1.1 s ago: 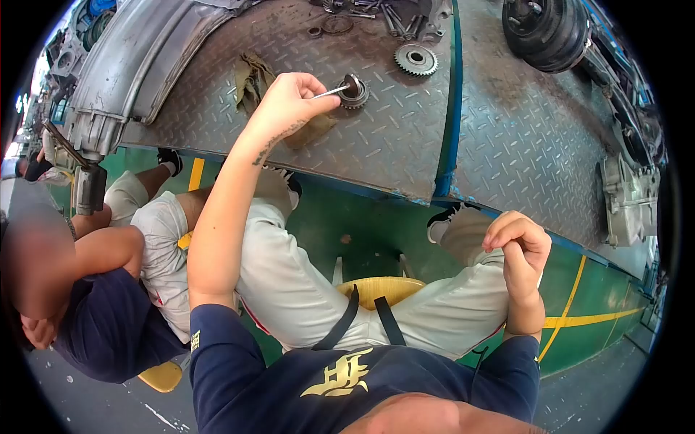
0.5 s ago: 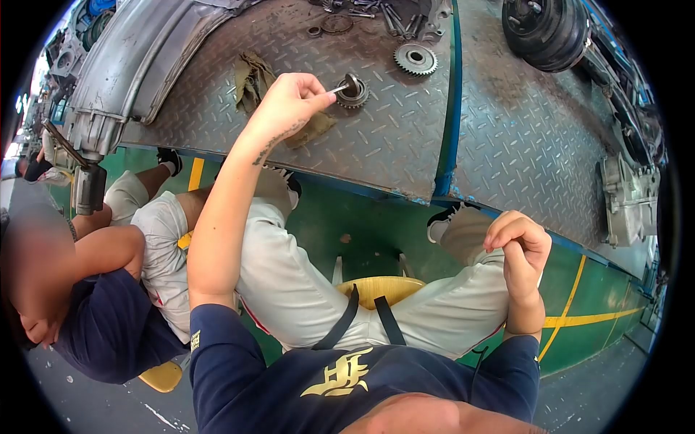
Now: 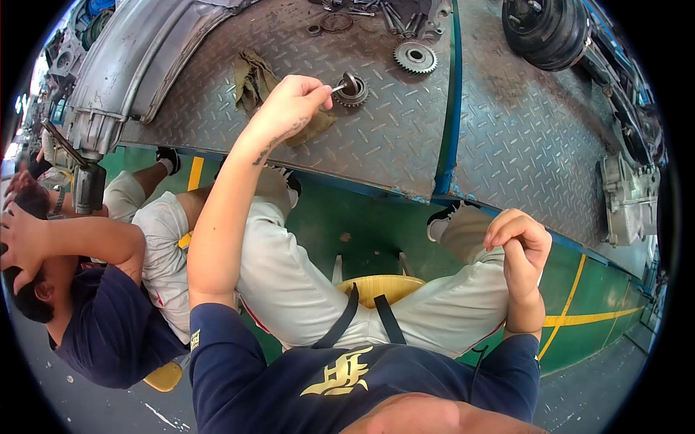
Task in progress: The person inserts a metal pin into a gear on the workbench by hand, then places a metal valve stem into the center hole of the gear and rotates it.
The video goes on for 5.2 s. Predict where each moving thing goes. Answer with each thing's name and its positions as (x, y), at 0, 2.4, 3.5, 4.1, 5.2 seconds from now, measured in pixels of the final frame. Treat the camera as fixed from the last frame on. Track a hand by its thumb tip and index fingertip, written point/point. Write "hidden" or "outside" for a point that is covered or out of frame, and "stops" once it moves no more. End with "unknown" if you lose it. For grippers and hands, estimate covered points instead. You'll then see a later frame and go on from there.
left hand: (334, 92)/(327, 109) (333, 98)/(328, 102) (331, 92)/(326, 100) (336, 93)/(326, 104) (324, 72)/(329, 66)

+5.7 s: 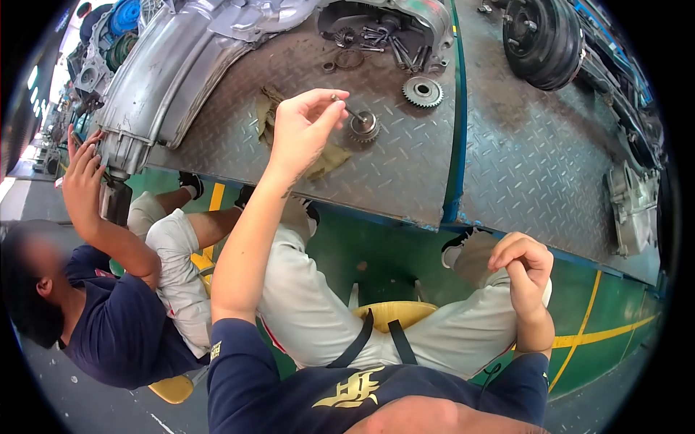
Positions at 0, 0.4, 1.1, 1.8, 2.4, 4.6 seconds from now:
left hand: (340, 105)/(347, 95) (347, 109)/(353, 100) (356, 118)/(362, 109) (367, 120)/(358, 119) (358, 108)/(341, 116) (351, 106)/(355, 106)

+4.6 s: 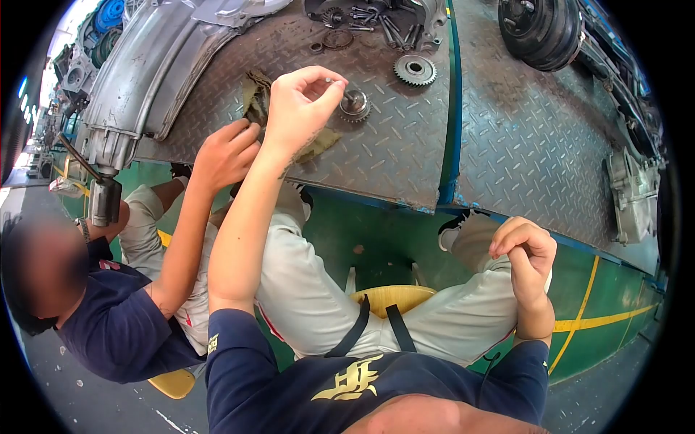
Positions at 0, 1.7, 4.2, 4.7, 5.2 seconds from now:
left hand: (339, 84)/(343, 84) (349, 78)/(344, 76) (320, 75)/(315, 88) (318, 77)/(315, 89) (323, 78)/(316, 79)

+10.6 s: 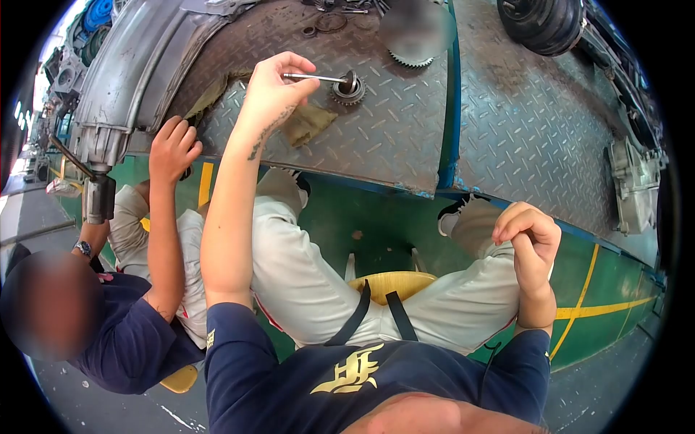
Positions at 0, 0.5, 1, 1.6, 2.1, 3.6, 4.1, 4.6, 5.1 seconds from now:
left hand: (320, 81)/(313, 71) (320, 63)/(316, 65) (316, 75)/(314, 68) (314, 73)/(313, 65) (316, 69)/(313, 63) (317, 70)/(316, 69) (319, 70)/(312, 71) (319, 76)/(320, 72) (315, 74)/(316, 67)

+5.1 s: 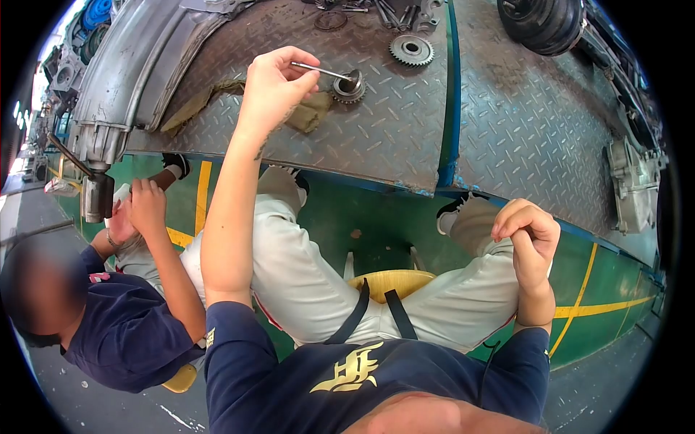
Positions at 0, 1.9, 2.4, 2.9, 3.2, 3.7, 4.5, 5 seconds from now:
metal engine valve: (330, 73) (333, 102) (340, 108) (327, 81) (324, 79) (325, 83) (322, 76) (323, 78)
left hand: (316, 72)/(316, 65) (335, 88)/(324, 68) (345, 115)/(326, 116) (318, 86)/(312, 77) (312, 87)/(311, 80) (311, 84)/(309, 88) (314, 79)/(310, 80) (306, 76)/(303, 79)

